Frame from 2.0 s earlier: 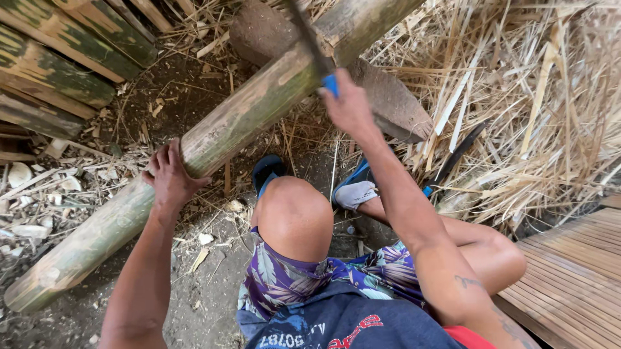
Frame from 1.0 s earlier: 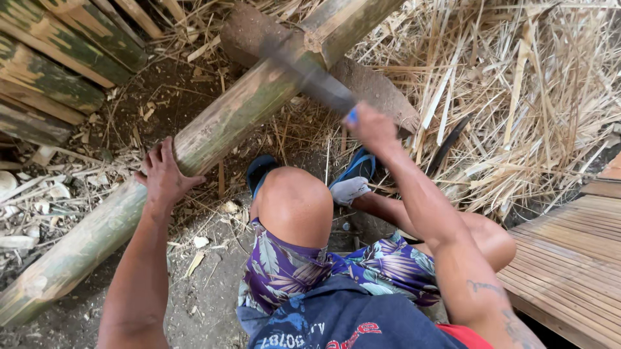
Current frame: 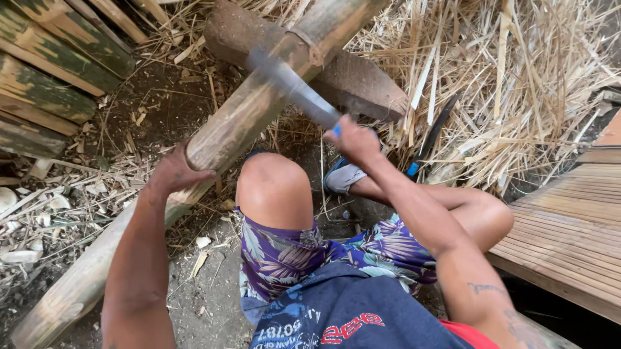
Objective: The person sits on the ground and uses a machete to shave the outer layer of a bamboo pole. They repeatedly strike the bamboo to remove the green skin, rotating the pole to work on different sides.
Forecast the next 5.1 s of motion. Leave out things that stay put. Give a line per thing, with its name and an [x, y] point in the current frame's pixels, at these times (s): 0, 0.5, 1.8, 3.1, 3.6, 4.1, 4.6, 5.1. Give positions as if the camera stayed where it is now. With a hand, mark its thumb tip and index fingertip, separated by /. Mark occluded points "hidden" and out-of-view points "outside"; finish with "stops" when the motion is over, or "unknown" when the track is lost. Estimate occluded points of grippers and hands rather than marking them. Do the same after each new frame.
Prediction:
long bamboo pole: [238, 118] [241, 123] [246, 125] [248, 128] [248, 133] [249, 130] [269, 135] [252, 124]
steel machete with blue handle: [306, 99] [354, 61] [299, 134] [294, 136] [297, 138] [417, 36] [361, 60] [325, 43]
left hand: [215, 180]/[189, 139] [218, 178]/[189, 140] [225, 184]/[192, 144] [234, 185]/[198, 150] [233, 188]/[197, 156] [236, 189]/[199, 157] [238, 206]/[215, 155] [238, 195]/[199, 153]
right hand: [326, 132]/[345, 122] [367, 96]/[377, 107] [330, 142]/[352, 133] [330, 155]/[349, 144] [336, 141]/[358, 133] [409, 54]/[410, 79] [324, 96]/[331, 100] [327, 83]/[345, 78]

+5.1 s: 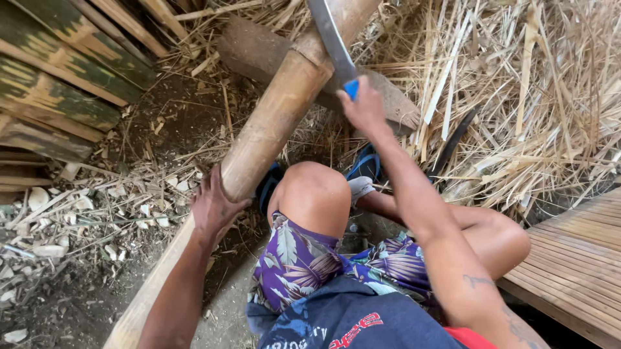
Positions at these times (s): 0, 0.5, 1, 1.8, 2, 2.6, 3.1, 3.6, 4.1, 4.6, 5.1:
long bamboo pole: [264, 134] [253, 137] [254, 138] [254, 140] [256, 140] [260, 139] [258, 140] [260, 149] [271, 135] [253, 119] [242, 133]
steel machete with blue handle: [337, 53] [317, 102] [335, 77] [297, 125] [364, 61] [333, 77] [326, 85] [320, 114] [300, 88] [280, 60] [282, 121]
left hand: [250, 204]/[212, 163] [246, 204]/[206, 168] [248, 202]/[212, 164] [244, 201]/[205, 162] [244, 201]/[206, 163] [251, 202]/[215, 169] [252, 206]/[217, 176] [254, 209]/[223, 181] [243, 204]/[220, 158] [228, 192]/[190, 149] [230, 198]/[193, 158]
right hand: [339, 93]/[357, 87] [347, 124]/[366, 116] [350, 113]/[372, 107] [331, 145]/[349, 133] [372, 85]/[384, 94] [357, 103]/[378, 101] [354, 109]/[368, 109] [354, 126]/[371, 122] [310, 133]/[328, 118] [291, 115]/[312, 103] [315, 146]/[333, 134]

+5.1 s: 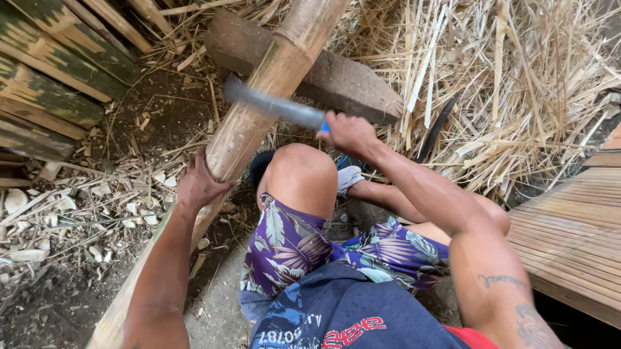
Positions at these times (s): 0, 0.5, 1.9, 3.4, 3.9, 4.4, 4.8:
long bamboo pole: [247, 124] [252, 130] [253, 131] [263, 134] [258, 130] [267, 139] [253, 113]
steel machete with blue handle: [288, 111] [312, 78] [298, 122] [391, 47] [273, 90] [286, 82] [286, 70]
left hand: [236, 188]/[198, 148] [242, 191]/[203, 154] [246, 190]/[208, 158] [253, 194]/[222, 168] [242, 190]/[206, 152] [233, 163]/[223, 157] [225, 173]/[206, 140]
right hand: [319, 135]/[336, 123] [336, 110]/[355, 106] [333, 137]/[349, 124] [394, 69]/[395, 84] [295, 126]/[314, 110] [289, 128]/[302, 124] [272, 116]/[276, 102]

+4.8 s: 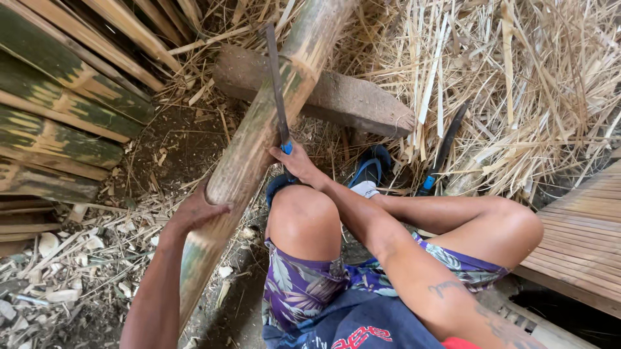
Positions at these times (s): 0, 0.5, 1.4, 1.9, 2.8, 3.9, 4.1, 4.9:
long bamboo pole: [252, 147] [246, 154] [240, 162] [236, 165] [248, 167] [252, 169] [252, 169] [247, 175]
steel machete with blue handle: [279, 102] [281, 114] [324, 74] [301, 93] [356, 53] [290, 153] [350, 53] [335, 61]
left hand: [231, 211]/[210, 178] [237, 221]/[197, 194] [237, 225]/[193, 201] [237, 228]/[193, 203] [248, 229]/[203, 207] [253, 230]/[215, 213] [255, 231]/[217, 215] [253, 232]/[221, 220]
right hand: [271, 149]/[273, 133] [315, 149]/[325, 132] [341, 105]/[355, 111] [329, 123]/[344, 123] [359, 78]/[366, 89] [327, 164]/[343, 146] [357, 72]/[374, 86] [349, 87]/[375, 87]

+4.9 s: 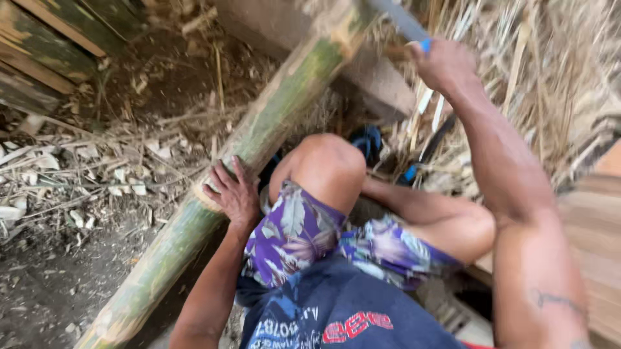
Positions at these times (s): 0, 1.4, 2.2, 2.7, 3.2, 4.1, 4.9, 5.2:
long bamboo pole: [274, 118] [304, 46] [287, 111] [240, 137] [223, 129] [221, 136] [220, 140] [218, 141]
steel machete with blue handle: [406, 23] outside [349, 41] [329, 51] [357, 38] [342, 52] [423, 25] [373, 30]
left hand: [262, 178]/[237, 156] [296, 12]/[296, 33] [209, 138]/[210, 153] [233, 188]/[199, 139] [225, 168]/[184, 123] [214, 182]/[182, 130] stops
right hand: [411, 55]/[433, 63] [357, 12]/[359, 24] [341, 94]/[355, 82] [332, 103]/[340, 104] [348, 77]/[355, 74] [339, 83]/[339, 80] [398, 50]/[399, 51] [365, 66]/[368, 67]

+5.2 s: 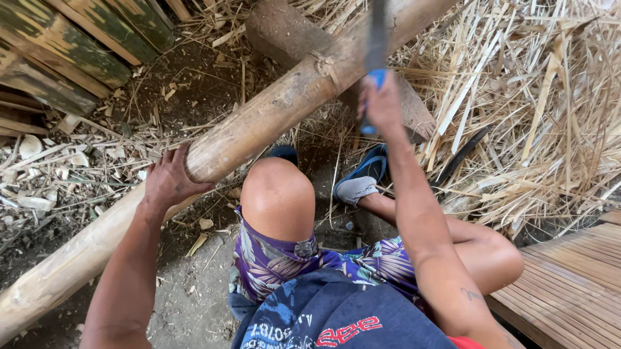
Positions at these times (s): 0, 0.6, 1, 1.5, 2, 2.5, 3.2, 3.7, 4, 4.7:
long bamboo pole: [221, 148] [227, 149] [227, 150] [225, 150] [223, 149] [221, 150] [235, 149] [247, 148] [244, 143] [236, 139]
steel machete with blue handle: [376, 44] [437, 34] [436, 30] [352, 65] [325, 56] [338, 54] [406, 54] [348, 84] [375, 73] [307, 133]
left hand: [215, 191]/[186, 141] [219, 191]/[188, 144] [219, 192]/[188, 144] [217, 191]/[186, 144] [216, 192]/[186, 143] [216, 193]/[183, 144] [235, 184]/[202, 140] [242, 183]/[212, 137] [243, 180]/[210, 133] [234, 177]/[204, 128]
right hand: [367, 78]/[371, 80] [387, 60]/[390, 62] [398, 50]/[402, 49] [366, 72]/[370, 74] [336, 100]/[338, 92] [344, 89]/[348, 88] [395, 94]/[415, 90] [355, 135]/[375, 134] [380, 113]/[394, 120] [348, 141]/[367, 121]

